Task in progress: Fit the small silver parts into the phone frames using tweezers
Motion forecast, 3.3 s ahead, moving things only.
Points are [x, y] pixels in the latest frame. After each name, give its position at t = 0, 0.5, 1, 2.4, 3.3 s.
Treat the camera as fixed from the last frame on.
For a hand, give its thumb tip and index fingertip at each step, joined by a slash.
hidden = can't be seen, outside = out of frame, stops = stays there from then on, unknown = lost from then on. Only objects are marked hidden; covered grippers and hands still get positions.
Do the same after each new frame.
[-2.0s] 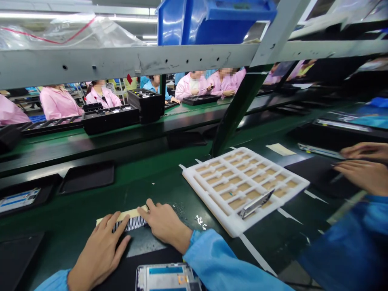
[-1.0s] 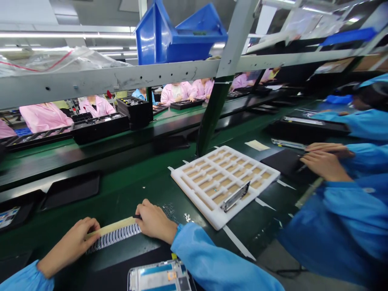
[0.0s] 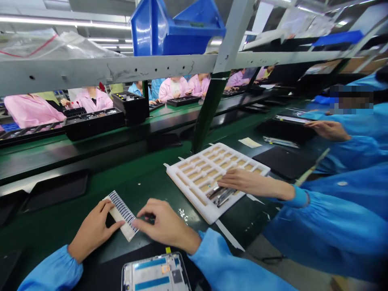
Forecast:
black tweezers: [147, 217] [182, 234] [142, 228] [181, 263] [175, 287]
silver phone frame with blue tape: [155, 275] [155, 275] [155, 275] [155, 281] [160, 284]
left hand: [121, 219]/[116, 206] [130, 234]/[133, 229] [132, 230]/[132, 231] [147, 265]/[147, 256] [155, 285]/[162, 260]
right hand: [133, 222]/[138, 222] [168, 225]/[168, 241] [144, 230]/[145, 232] [172, 253]/[164, 257] [176, 270]/[168, 253]

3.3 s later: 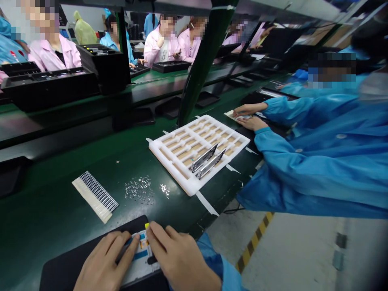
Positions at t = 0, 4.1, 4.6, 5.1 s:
black tweezers: [152, 259] [189, 217] [156, 234] [155, 235]
silver phone frame with blue tape: [212, 164] [133, 250] [130, 260] [132, 259]
left hand: [130, 265]/[139, 238] [123, 241]/[137, 230] [129, 237]/[138, 232] [132, 237]/[138, 232]
right hand: [154, 243]/[146, 229] [168, 215]/[167, 215] [144, 238]/[140, 236] [145, 236]/[141, 236]

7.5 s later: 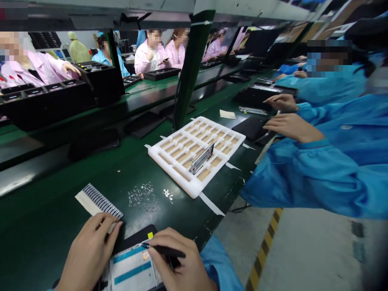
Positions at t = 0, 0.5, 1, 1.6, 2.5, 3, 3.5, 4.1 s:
black tweezers: [164, 250] [173, 244] [161, 279] [159, 259] [200, 231] [194, 228] [193, 228] [190, 220]
silver phone frame with blue tape: [132, 267] [132, 267] [140, 267] [140, 267] [103, 179] [90, 149] [80, 154] [58, 163]
silver phone frame with blue tape: hidden [210, 164] [210, 164] [210, 164] [210, 164] [210, 164] [210, 164] [218, 154]
left hand: [121, 225]/[119, 222] [116, 231]/[120, 226] [136, 275]/[138, 250] [129, 277]/[138, 252] unknown
right hand: [153, 249]/[147, 249] [165, 243]/[155, 241] [156, 251]/[145, 257] [155, 243]/[151, 243] [187, 224]/[176, 226] [198, 217]/[181, 227] [200, 218]/[179, 226] [198, 210]/[178, 214]

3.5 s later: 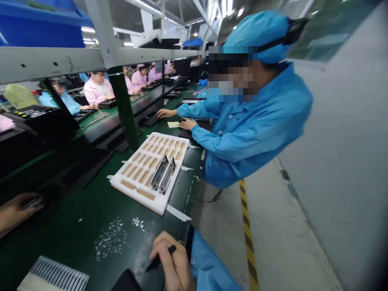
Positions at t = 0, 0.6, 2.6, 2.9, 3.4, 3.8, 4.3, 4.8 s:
black tweezers: [160, 258] [160, 247] [143, 272] [135, 288] [135, 287] [136, 289] outside outside
silver phone frame with blue tape: [10, 232] outside stops
silver phone frame with blue tape: [167, 175] [171, 167] outside outside outside outside outside outside
right hand: [162, 243]/[150, 262] [161, 235]/[150, 246] [131, 285]/[132, 283] outside outside outside outside outside

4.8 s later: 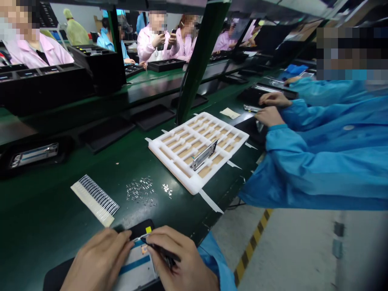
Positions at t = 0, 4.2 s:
black tweezers: [162, 251] [190, 217]
silver phone frame with blue tape: [135, 264] [63, 151]
silver phone frame with blue tape: [204, 154] [211, 150]
left hand: [128, 244]/[131, 232] [212, 146]/[205, 140]
right hand: [150, 248]/[142, 245] [202, 202]/[177, 212]

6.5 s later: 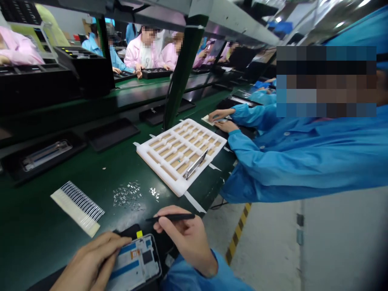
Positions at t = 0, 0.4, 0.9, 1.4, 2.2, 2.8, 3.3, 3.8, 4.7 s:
black tweezers: [171, 217] [149, 238] [151, 236] [153, 238] [154, 251] [157, 243] [149, 263] [148, 275] [146, 263]
silver phone frame with blue tape: [132, 264] [128, 269] [129, 267] [129, 268] [125, 269] [121, 270] [121, 270] [128, 271] [129, 268]
left hand: [122, 251]/[137, 240] [123, 247]/[135, 242] [125, 246]/[136, 241] [129, 246]/[133, 243] [121, 251]/[130, 231] [99, 219]/[98, 219] [97, 250]/[109, 236] [120, 273]/[118, 247] [119, 280]/[128, 247]
right hand: [157, 218]/[154, 218] [139, 242]/[134, 244] [141, 239]/[137, 243] [143, 240]/[138, 242] [142, 253]/[134, 248] [147, 244]/[140, 241] [142, 254]/[130, 250] [139, 250]/[134, 254] [142, 241]/[139, 242]

